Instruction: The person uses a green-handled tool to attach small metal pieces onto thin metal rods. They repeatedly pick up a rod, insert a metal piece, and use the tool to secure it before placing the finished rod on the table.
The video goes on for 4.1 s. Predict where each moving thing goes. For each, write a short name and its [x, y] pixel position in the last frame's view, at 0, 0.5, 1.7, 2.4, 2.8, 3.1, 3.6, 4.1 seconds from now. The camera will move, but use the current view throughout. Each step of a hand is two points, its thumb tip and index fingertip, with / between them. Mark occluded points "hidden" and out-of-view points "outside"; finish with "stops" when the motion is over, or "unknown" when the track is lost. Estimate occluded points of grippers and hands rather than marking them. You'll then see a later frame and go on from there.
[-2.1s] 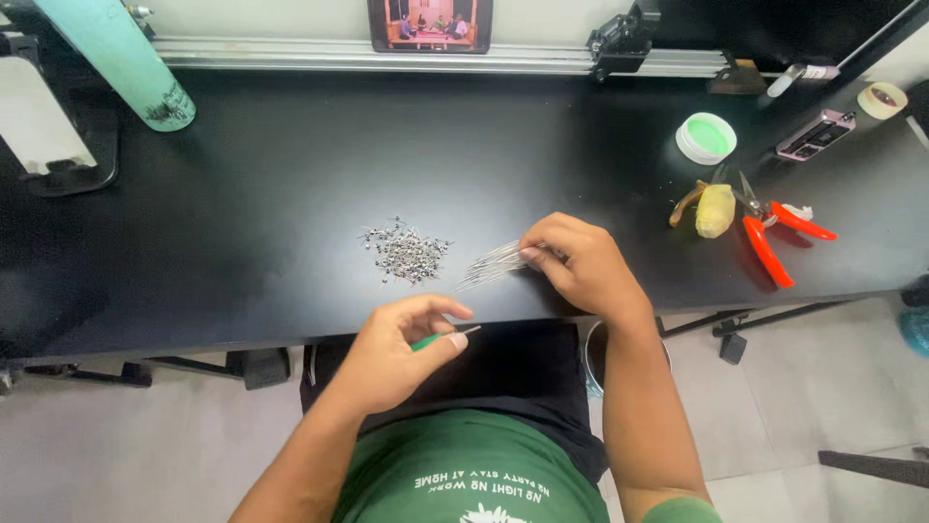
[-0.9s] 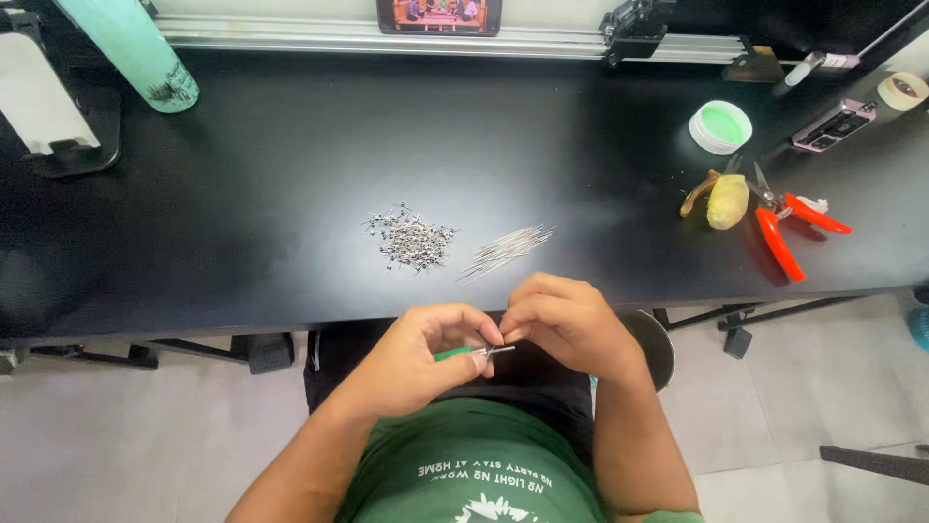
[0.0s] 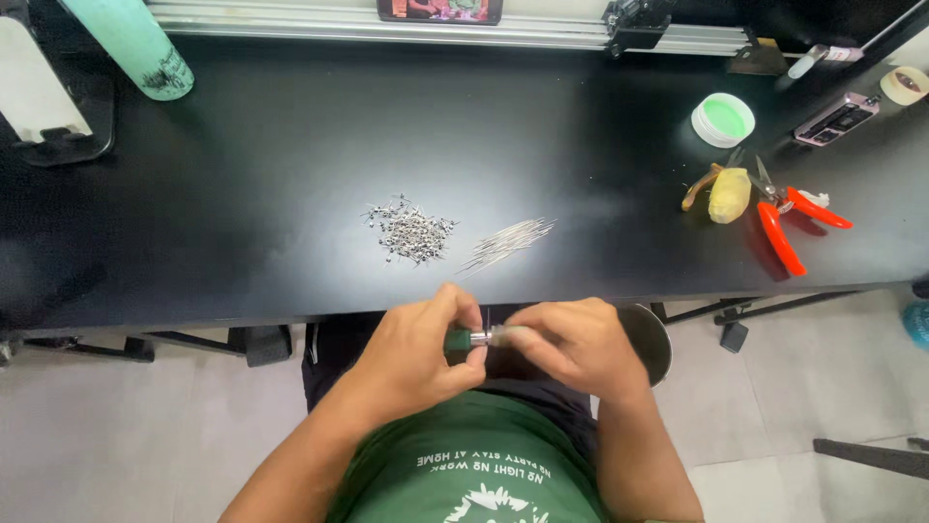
green-handled coiling tool with thin metal shaft: [464, 340] [461, 338] [440, 314] [426, 315] [469, 352] [468, 349] [455, 332] [457, 343]
green winding cap with metal head: [505, 336] [499, 334] [544, 283] hidden hidden hidden [523, 320] [496, 338]
thin metal rod: hidden hidden hidden hidden [502, 343] [495, 343] [489, 329] [483, 315]
left hand: [478, 351]/[474, 320] [464, 339]/[489, 294] [458, 331]/[453, 246] [450, 317]/[458, 287] [488, 357]/[507, 340] [485, 360]/[502, 340] [477, 336]/[475, 317] [477, 352]/[483, 328]
right hand: [513, 325]/[511, 332] [505, 320]/[505, 341] [534, 302]/[524, 268] [532, 230]/[539, 239] [508, 325]/[515, 323] [509, 320]/[502, 314] [524, 328]/[517, 317] [512, 347]/[507, 359]

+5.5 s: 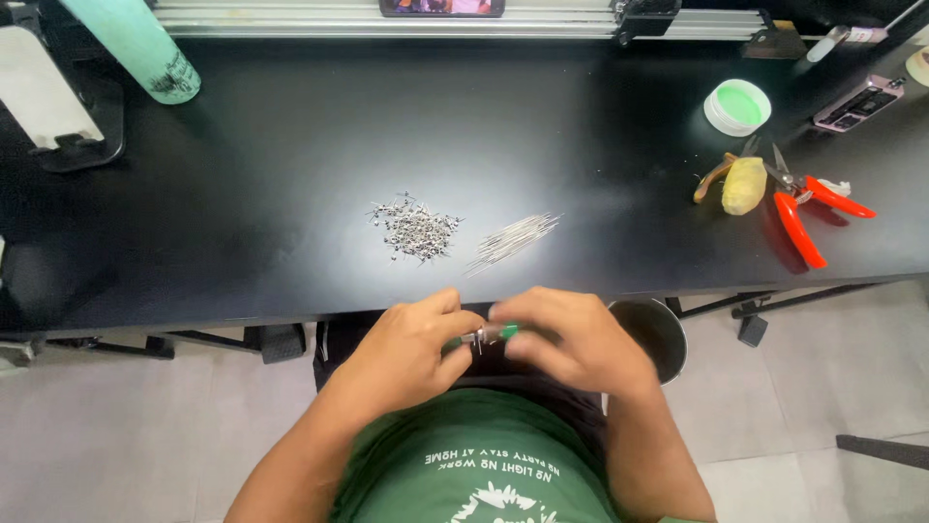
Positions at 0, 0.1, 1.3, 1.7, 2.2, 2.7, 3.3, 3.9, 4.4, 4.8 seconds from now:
green-handled coiling tool with thin metal shaft: [464, 338] [465, 340] [377, 257] [379, 259] [383, 259] [384, 261] [384, 262] [414, 296] [459, 348] [451, 324]
green winding cap with metal head: [499, 333] [494, 336] hidden hidden hidden hidden hidden hidden hidden [524, 315]
left hand: [463, 344]/[480, 334] [463, 347]/[483, 332] [407, 244]/[391, 216] [410, 248]/[394, 219] [414, 251]/[400, 225] [414, 254]/[403, 228] [415, 254]/[405, 231] [444, 296]/[452, 269] [478, 359]/[501, 330] [472, 336]/[476, 306]
right hand: [504, 339]/[494, 325] [503, 342]/[493, 331] [532, 231]/[531, 234] [534, 228]/[532, 232] [532, 226]/[534, 231] [533, 225]/[533, 230] [535, 226]/[535, 231] [536, 232]/[537, 243] [513, 297]/[513, 300] [528, 325]/[518, 306]

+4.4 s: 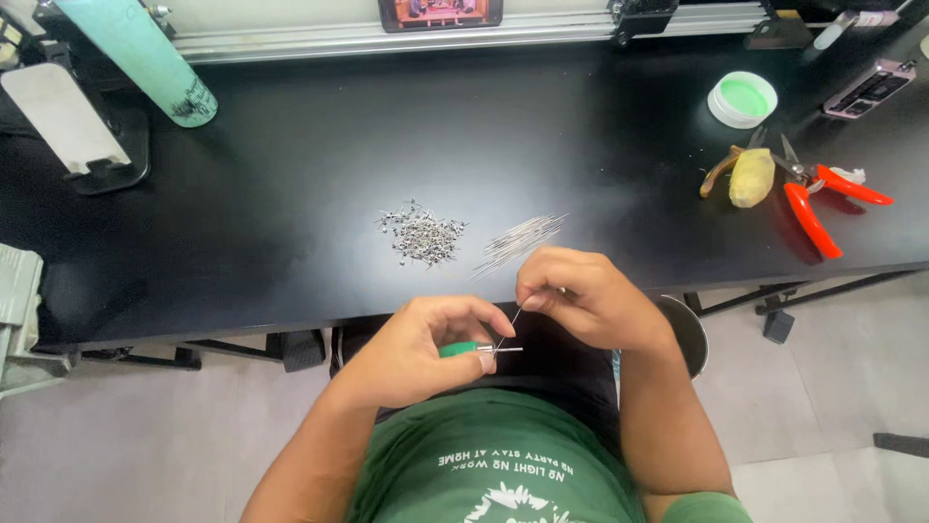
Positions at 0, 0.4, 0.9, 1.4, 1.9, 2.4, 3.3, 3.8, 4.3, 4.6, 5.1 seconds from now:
green-handled coiling tool with thin metal shaft: [469, 349] [461, 326] [466, 342] [472, 345] [471, 341] [473, 343] [413, 295] [463, 343] [450, 334] [453, 330] [466, 340]
green winding cap with metal head: hidden [531, 315] [503, 339] [501, 339] [509, 339] [509, 341] hidden hidden [525, 296] [518, 315] [507, 334]
thin metal rod: [509, 325] [503, 322] [495, 318] [490, 361] [493, 336] [495, 341] hidden hidden hidden hidden hidden
thin metal rod: hidden hidden hidden hidden hidden hidden hidden [501, 320] [472, 321] [478, 318] [487, 312]
left hand: [487, 359]/[509, 331] [482, 337]/[484, 308] [483, 355]/[489, 325] [473, 348]/[489, 336] [478, 347]/[501, 299] [476, 346]/[501, 305] [443, 290]/[438, 256] [475, 350]/[496, 318] [469, 342]/[482, 312] [475, 339]/[478, 310] [483, 348]/[475, 320]
right hand: [520, 298]/[521, 301] [536, 325]/[525, 307] [527, 343]/[519, 358] [516, 345]/[505, 339] [519, 322]/[522, 350] [516, 319]/[520, 362] [534, 231]/[541, 235] [513, 293]/[516, 297] [524, 308]/[501, 279] [518, 325]/[513, 311] [518, 309]/[538, 349]

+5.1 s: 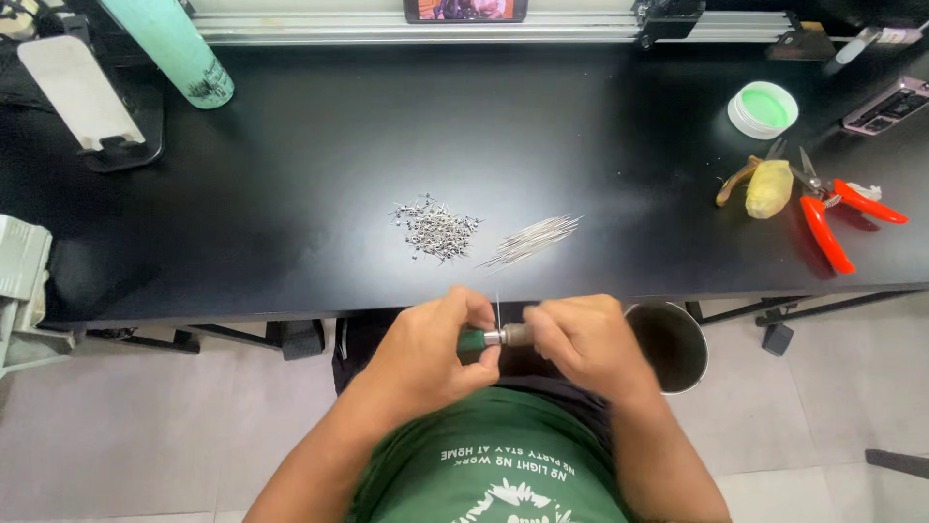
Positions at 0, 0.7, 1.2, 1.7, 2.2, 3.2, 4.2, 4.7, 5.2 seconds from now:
green-handled coiling tool with thin metal shaft: [476, 340] [483, 336] [475, 339] [451, 303] [418, 299] [470, 336] [480, 338] stops
green winding cap with metal head: [517, 336] [513, 330] [508, 336] [587, 268] [574, 277] [548, 295] [513, 331] stops
thin metal rod: [498, 312] [493, 345] [492, 343] hidden hidden hidden hidden hidden hidden
thin metal rod: hidden hidden hidden hidden hidden [497, 322] [495, 346] [497, 352] [499, 337]
left hand: [492, 349]/[486, 320] [473, 323]/[490, 319] [478, 342]/[494, 329] [469, 318]/[472, 239] [451, 293]/[447, 258] [492, 342]/[506, 313] [478, 340]/[487, 332] [482, 345]/[498, 335] [484, 346]/[505, 315]
right hand: [530, 311]/[547, 352] [526, 324]/[511, 314] [518, 342]/[504, 328] [569, 287]/[562, 242] [548, 233]/[550, 233] [547, 312]/[527, 271] [523, 321]/[512, 308] [521, 357]/[507, 335] [520, 337]/[514, 323]

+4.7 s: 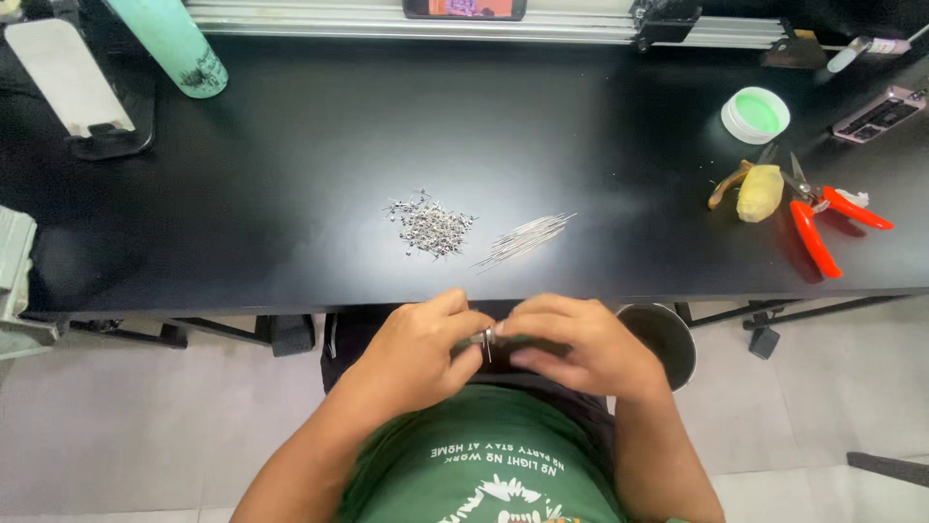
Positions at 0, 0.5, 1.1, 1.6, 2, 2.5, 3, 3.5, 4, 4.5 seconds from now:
green-handled coiling tool with thin metal shaft: [473, 338] [470, 337] [399, 263] [420, 309] [472, 336] [472, 346] [465, 330] [478, 340] stops
green winding cap with metal head: [504, 336] [509, 332] hidden hidden hidden hidden [531, 320] [517, 339] [516, 340] [511, 333]
left hand: [474, 342]/[489, 332] [475, 343]/[497, 312] [433, 262]/[411, 214] [444, 302]/[446, 273] [482, 337]/[500, 320] [493, 355]/[512, 332] [489, 340]/[488, 315] [490, 350]/[487, 320] [483, 342]/[511, 299] [474, 336]/[498, 320]
right hand: [512, 354]/[498, 332] [511, 334]/[505, 320] [576, 238]/[565, 217] [543, 238]/[547, 231] [538, 251]/[537, 256] [516, 314]/[519, 316] [530, 330]/[527, 318] [530, 319]/[541, 352] [524, 318]/[538, 358] [521, 308]/[539, 352]

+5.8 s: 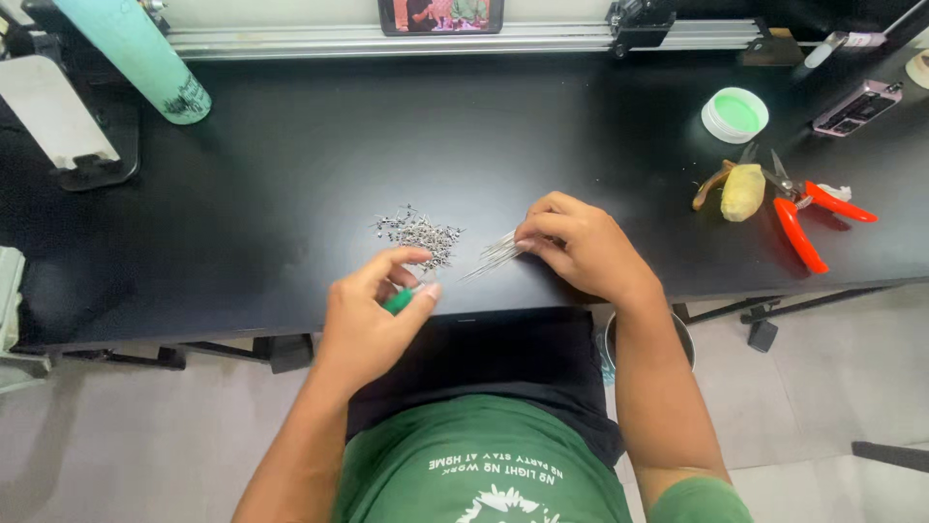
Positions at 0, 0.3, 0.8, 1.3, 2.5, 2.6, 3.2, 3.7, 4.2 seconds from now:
green-handled coiling tool with thin metal shaft: [404, 299] [434, 325] [457, 359] [454, 360] [458, 359] stops
thin metal rod: hidden hidden [500, 340] [494, 333] [483, 330] [490, 380] [481, 334] [481, 351] [481, 350]
left hand: [429, 292]/[427, 258] [466, 324]/[471, 295] [482, 369]/[499, 349] [479, 364]/[489, 352] [475, 367]/[489, 347] [476, 368]/[482, 345] [468, 354]/[491, 308] [468, 356]/[495, 330] [465, 357]/[488, 302]
right hand: [521, 241]/[525, 239] [528, 237]/[529, 245] [513, 319]/[512, 325] [514, 318]/[500, 300] [513, 365]/[511, 371] [508, 366]/[504, 348] [501, 338]/[496, 352] [506, 326]/[506, 363] [501, 332]/[498, 365]

